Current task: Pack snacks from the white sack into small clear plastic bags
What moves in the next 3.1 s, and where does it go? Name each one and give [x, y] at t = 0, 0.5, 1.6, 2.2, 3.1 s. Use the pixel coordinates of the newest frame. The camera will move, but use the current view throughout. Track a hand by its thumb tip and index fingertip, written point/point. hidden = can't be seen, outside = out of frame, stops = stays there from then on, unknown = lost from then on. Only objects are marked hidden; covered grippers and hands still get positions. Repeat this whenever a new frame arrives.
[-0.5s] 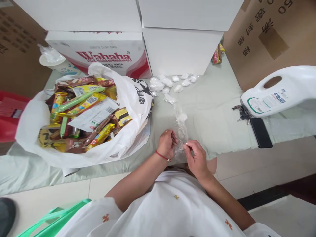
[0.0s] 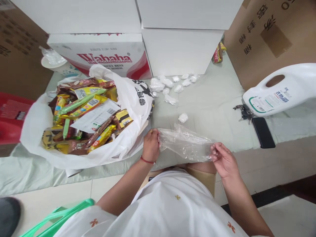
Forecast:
clear plastic wrap sheet: [188, 144] [180, 149] [188, 142] [189, 139] [185, 135]
small crumpled white plastic ball: [183, 118] [183, 118] [183, 118] [183, 103] hidden
left hand: [158, 128]/[159, 134] [163, 134]/[165, 141] [173, 140]/[173, 135] [181, 141]/[179, 126] [176, 125]/[173, 114]
right hand: [215, 143]/[216, 147] [192, 138]/[190, 137] [205, 123]/[204, 126] [183, 106]/[184, 101] [205, 138]/[205, 127]

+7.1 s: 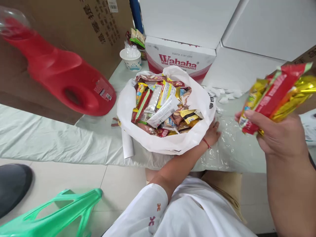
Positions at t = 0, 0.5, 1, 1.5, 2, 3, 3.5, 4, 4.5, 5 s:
clear plastic wrap sheet: [227, 145] [227, 145] [227, 145] [233, 138] [235, 137] [236, 142] [236, 142] [237, 145] [236, 143] [232, 140]
bunch of red and yellow snack packets: [274, 95] [228, 134] [220, 136] [220, 142] [231, 140] [229, 141] [231, 141] [228, 144] [226, 143] [232, 141]
left hand: [221, 132]/[219, 122] [218, 127]/[217, 119] [212, 121]/[212, 113] [208, 123]/[207, 118] [227, 128]/[224, 117] [230, 129]/[229, 130] [240, 128]/[237, 129] [235, 128]/[231, 129] [228, 126]/[229, 117] [228, 125]/[228, 113]
right hand: [243, 112]/[249, 102] [221, 136]/[227, 132] [203, 159]/[205, 151] [240, 162]/[234, 161] [249, 155]/[244, 156] [245, 141]/[244, 141] [236, 139]/[231, 136] [249, 143]/[247, 146] [245, 134]/[246, 131] [252, 136]/[248, 139]

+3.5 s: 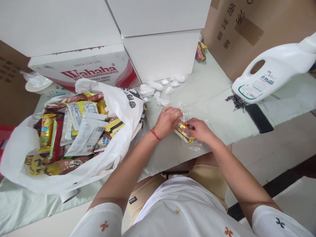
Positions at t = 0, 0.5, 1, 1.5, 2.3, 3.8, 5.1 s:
clear plastic wrap sheet: [189, 130] [194, 131] [194, 129] [186, 129] [174, 126] [185, 128] [190, 136]
bunch of red and yellow snack packets: [184, 131] [187, 133] [187, 132] [187, 130] [180, 128] [185, 129] [191, 138]
left hand: [181, 117]/[182, 119] [185, 116]/[184, 118] [180, 116]/[178, 106] [179, 116]/[175, 103] [156, 114]/[156, 117] [179, 127]/[181, 129] [183, 143]/[192, 130]
right hand: [186, 128]/[183, 126] [197, 127]/[199, 130] [195, 118]/[197, 114] [193, 121]/[193, 124] [188, 138]/[179, 134] [186, 137]/[179, 133] [193, 135]/[188, 134]

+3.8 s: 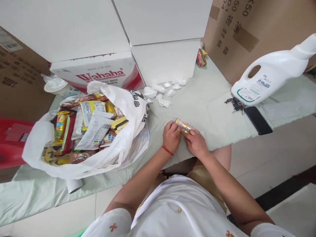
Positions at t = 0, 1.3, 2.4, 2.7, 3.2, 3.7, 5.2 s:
clear plastic wrap sheet: [185, 128] [189, 135] [185, 131] [179, 125] [187, 141] hidden hidden
bunch of red and yellow snack packets: [184, 128] [190, 136] [186, 131] [180, 125] [189, 142] [216, 49] [209, 56]
crumpled clear plastic wrap: [164, 103] [164, 103] [164, 103] [164, 103] [164, 103] [164, 103] [176, 131]
left hand: [178, 127]/[181, 128] [182, 142]/[192, 130] [186, 132]/[186, 123] [176, 118]/[177, 115] [177, 128]/[177, 126] [165, 139]/[167, 140] [176, 136]/[173, 139]
right hand: [186, 137]/[179, 132] [191, 134]/[187, 134] [191, 133]/[186, 122] [183, 129]/[185, 129] [193, 141]/[192, 139] [222, 57]/[216, 64] [173, 141]/[176, 141]

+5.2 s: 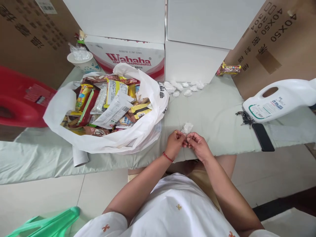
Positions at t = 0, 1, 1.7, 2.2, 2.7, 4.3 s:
bunch of red and yellow snack packets: [231, 68] [231, 68] [231, 68] [229, 69] [232, 107] [213, 108]
crumpled clear plastic wrap: [187, 130] [193, 126] [193, 127] [193, 127] [191, 126] [194, 129]
left hand: [188, 134]/[184, 136] [194, 125]/[190, 128] [187, 124]/[186, 128] [185, 124]/[187, 127] [183, 123]/[184, 125] [196, 115]/[195, 113]
right hand: [187, 138]/[188, 138] [195, 125]/[196, 127] [235, 74]/[232, 80] [234, 64]/[231, 71] [242, 97]/[232, 101] [213, 114]/[210, 111]

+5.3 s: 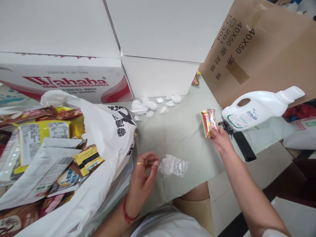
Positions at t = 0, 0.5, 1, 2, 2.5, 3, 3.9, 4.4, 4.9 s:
crumpled clear plastic wrap: [174, 165] [174, 165] [173, 170] [160, 189] [164, 181] [174, 190] [196, 172] [179, 165] [168, 151]
left hand: [157, 162]/[153, 155] [148, 168]/[148, 165] [170, 175]/[165, 170] [146, 179]/[141, 185] [169, 179]/[166, 179] [165, 174]/[161, 173] [157, 162]/[152, 164] [175, 159]/[171, 164] [154, 159]/[148, 165]
right hand: [208, 126]/[212, 128] [203, 92]/[202, 93] [182, 168]/[184, 167] [170, 183]/[166, 181] [165, 185]/[165, 179] [178, 174]/[178, 172] [203, 156]/[204, 154] [187, 149]/[186, 144] [183, 135]/[183, 137]

